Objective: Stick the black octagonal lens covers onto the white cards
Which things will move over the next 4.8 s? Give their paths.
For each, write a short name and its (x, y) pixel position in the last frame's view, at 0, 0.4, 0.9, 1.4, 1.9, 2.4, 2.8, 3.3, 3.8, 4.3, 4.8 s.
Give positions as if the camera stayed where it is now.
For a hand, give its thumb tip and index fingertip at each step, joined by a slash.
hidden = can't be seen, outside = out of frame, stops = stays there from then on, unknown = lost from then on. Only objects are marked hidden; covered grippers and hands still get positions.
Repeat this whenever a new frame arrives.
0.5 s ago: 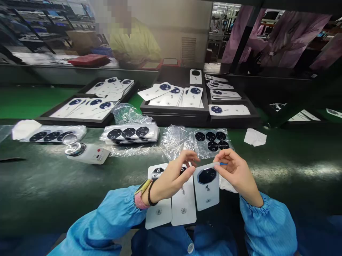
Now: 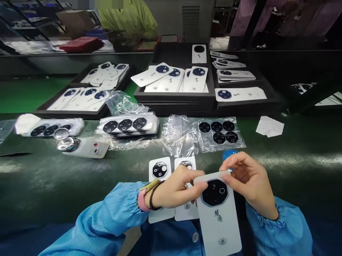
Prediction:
white card: (217, 213) (213, 204) (213, 203) (215, 208) (216, 206) (214, 206) (217, 190) stops
black octagonal lens cover: (214, 192) (212, 189) (211, 191) (211, 182) (214, 179) (212, 177) (214, 167) (211, 170) stops
left hand: (208, 183)/(195, 196) (203, 179)/(189, 194) (207, 182)/(192, 197) (206, 162)/(199, 186) (205, 167)/(201, 190) (206, 165)/(200, 184) (193, 199)/(205, 193) (203, 218)/(218, 209) (202, 219)/(215, 211) (201, 219)/(211, 213) (195, 212)/(205, 205)
right hand: (221, 173)/(227, 169) (220, 176)/(215, 174) (207, 178)/(218, 180) (215, 168)/(212, 181) (219, 167)/(211, 175) (218, 166)/(209, 172) (215, 160)/(219, 169) (217, 140)/(217, 130) (215, 141)/(215, 131) (215, 140)/(215, 132) (215, 140)/(211, 130)

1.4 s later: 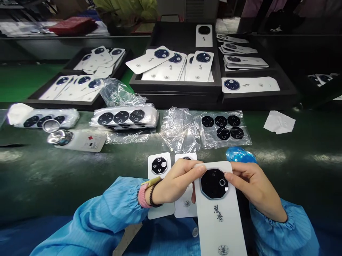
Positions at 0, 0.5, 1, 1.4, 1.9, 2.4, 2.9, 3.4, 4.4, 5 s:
white card: (218, 212) (219, 209) (216, 208) (219, 188) (217, 186) stops
black octagonal lens cover: (214, 183) (218, 181) (216, 177) (217, 166) (213, 168) stops
black octagonal lens cover: (223, 133) (223, 133) (223, 133) (223, 133) (223, 133) (223, 132) (223, 133) (223, 132) (187, 163) (189, 162)
left hand: (211, 164)/(202, 190) (210, 171)/(204, 194) (211, 168)/(203, 188) (194, 202)/(207, 195) (204, 220)/(220, 210) (203, 220)/(216, 212) (202, 220)/(212, 213) (196, 216)/(207, 208) (177, 162)/(173, 168) (178, 179)/(181, 178)
right hand: (221, 172)/(217, 184) (227, 170)/(216, 177) (224, 168)/(213, 174) (220, 159)/(223, 168) (221, 136)/(221, 125) (219, 137)/(220, 126) (219, 136)/(219, 127) (219, 136)/(215, 124) (187, 152)/(189, 151) (187, 152)/(189, 153)

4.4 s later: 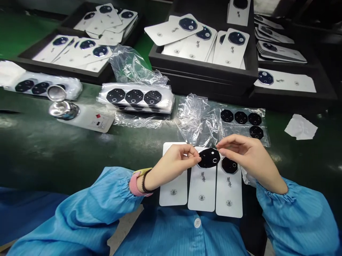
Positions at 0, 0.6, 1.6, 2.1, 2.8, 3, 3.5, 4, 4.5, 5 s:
black octagonal lens cover: (208, 158) (206, 153) (200, 150) stops
left hand: (203, 157)/(196, 163) (201, 175)/(202, 174) (200, 185)/(204, 172) (201, 184)/(204, 172) stops
right hand: (217, 148)/(217, 147) (211, 147)/(212, 148) (208, 148)/(206, 151) (209, 148)/(205, 152) (210, 148)/(205, 152) (210, 148)/(206, 153) (212, 149)/(208, 155) (213, 150)/(206, 159) (211, 153)/(205, 162) (209, 151)/(207, 160)

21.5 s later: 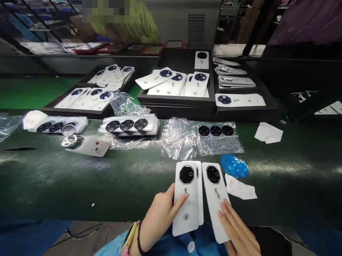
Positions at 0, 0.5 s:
white card: (198, 193) (180, 198)
white card: (186, 197) (194, 194)
black octagonal lens cover: (186, 174) (194, 172)
left hand: (187, 192)/(182, 196) (172, 200)/(174, 180)
right hand: (224, 230)/(218, 213) (200, 227)/(199, 200)

